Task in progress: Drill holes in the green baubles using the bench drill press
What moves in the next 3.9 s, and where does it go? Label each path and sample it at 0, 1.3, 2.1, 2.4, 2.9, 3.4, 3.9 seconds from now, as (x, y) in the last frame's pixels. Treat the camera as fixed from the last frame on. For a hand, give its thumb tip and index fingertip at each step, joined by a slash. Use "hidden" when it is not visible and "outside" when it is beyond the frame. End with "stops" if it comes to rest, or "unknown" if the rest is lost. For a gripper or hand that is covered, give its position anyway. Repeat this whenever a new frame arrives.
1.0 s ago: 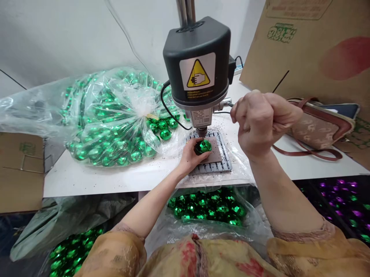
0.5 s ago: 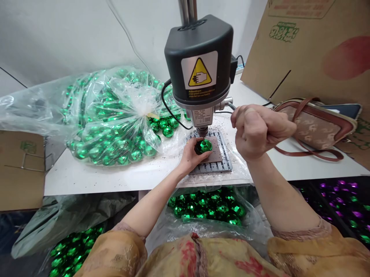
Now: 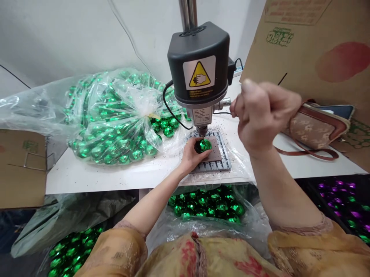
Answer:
green faceted bauble: (169, 132) (167, 131) (197, 143) (201, 143) (206, 145) stops
drill press lever with red knob: hidden (237, 98) (241, 97) (243, 96) (242, 96) (239, 104) (237, 108)
left hand: (210, 149)/(203, 139) (172, 137)/(176, 130) (200, 149)/(198, 137) (203, 150)/(201, 137) (210, 151)/(203, 138) stops

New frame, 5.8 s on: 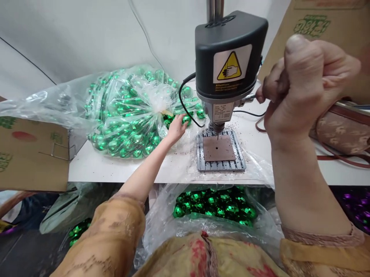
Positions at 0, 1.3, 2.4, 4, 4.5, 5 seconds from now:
green faceted bauble: (186, 120) (218, 142) (220, 143) hidden hidden hidden
green faceted bauble: hidden hidden hidden hidden (176, 116) (205, 140)
drill press lever with red knob: (264, 92) (275, 89) (264, 104) (263, 94) (266, 89) (270, 91)
left hand: (189, 124)/(189, 118) (222, 149)/(214, 136) (224, 150)/(216, 138) (184, 182)/(191, 184) (183, 123)/(182, 115) (208, 142)/(203, 134)
right hand: (295, 39)/(287, 86) (304, 35)/(284, 91) (280, 97)/(277, 128) (296, 40)/(288, 88) (295, 41)/(277, 93) (301, 42)/(281, 94)

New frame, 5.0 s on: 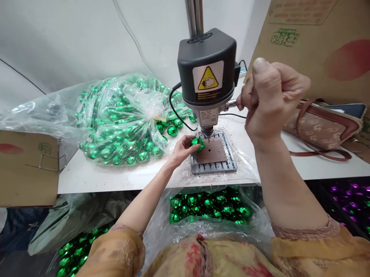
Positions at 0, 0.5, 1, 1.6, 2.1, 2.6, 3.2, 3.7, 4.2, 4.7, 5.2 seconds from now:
green faceted bauble: (198, 144) (206, 145) (207, 146) (209, 146) (210, 145) (210, 146) (210, 146) (204, 150) (186, 210) hidden hidden
green faceted bauble: (172, 131) (172, 131) (172, 131) (172, 131) (172, 131) (172, 131) (172, 131) (172, 131) (172, 131) (173, 132) (187, 142)
drill press lever with red knob: (244, 99) (248, 99) (247, 99) (245, 91) (243, 103) (242, 108) (242, 112) (242, 98) (240, 104) (240, 101) (244, 99)
left hand: (200, 145)/(196, 138) (211, 150)/(205, 138) (213, 150)/(206, 139) (216, 152)/(208, 140) (215, 150)/(207, 141) (215, 150)/(207, 141) (216, 150)/(207, 141) (210, 155)/(201, 147) (187, 220)/(193, 209) (176, 139)/(177, 130) (183, 138)/(186, 134)
right hand: (258, 63)/(255, 102) (263, 62)/(254, 106) (258, 65)/(256, 104) (253, 29)/(254, 85) (256, 76)/(257, 116) (254, 100)/(264, 124) (247, 115)/(259, 135) (260, 39)/(257, 87) (265, 58)/(263, 85) (259, 54)/(263, 94) (260, 57)/(253, 99)

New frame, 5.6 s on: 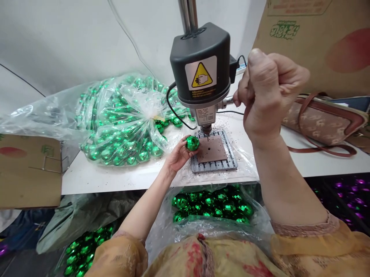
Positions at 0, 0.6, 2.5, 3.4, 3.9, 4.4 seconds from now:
drill press lever with red knob: (241, 95) (242, 96) (262, 85) (241, 88) (242, 77) (244, 69)
right hand: (256, 48)/(251, 95) (257, 52)/(254, 97) (347, 1)/(254, 85) (255, 32)/(256, 89) unknown

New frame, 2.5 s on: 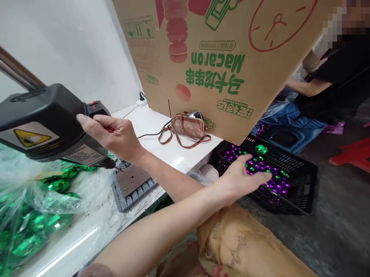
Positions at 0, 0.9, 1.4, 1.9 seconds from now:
drill press lever with red knob: (105, 135) (91, 141) (96, 131) (100, 123)
left hand: (275, 173)/(264, 157) outside/(150, 261) outside outside
right hand: (94, 105)/(102, 136) (66, 112)/(106, 138) unknown

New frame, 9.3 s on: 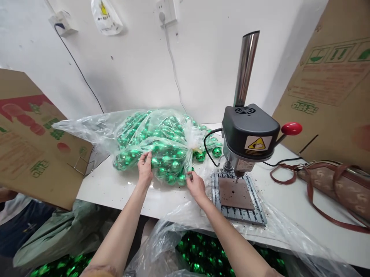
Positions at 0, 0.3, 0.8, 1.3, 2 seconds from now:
left hand: (149, 151)/(149, 153) (154, 149)/(152, 151) (176, 161)/(172, 155) unknown

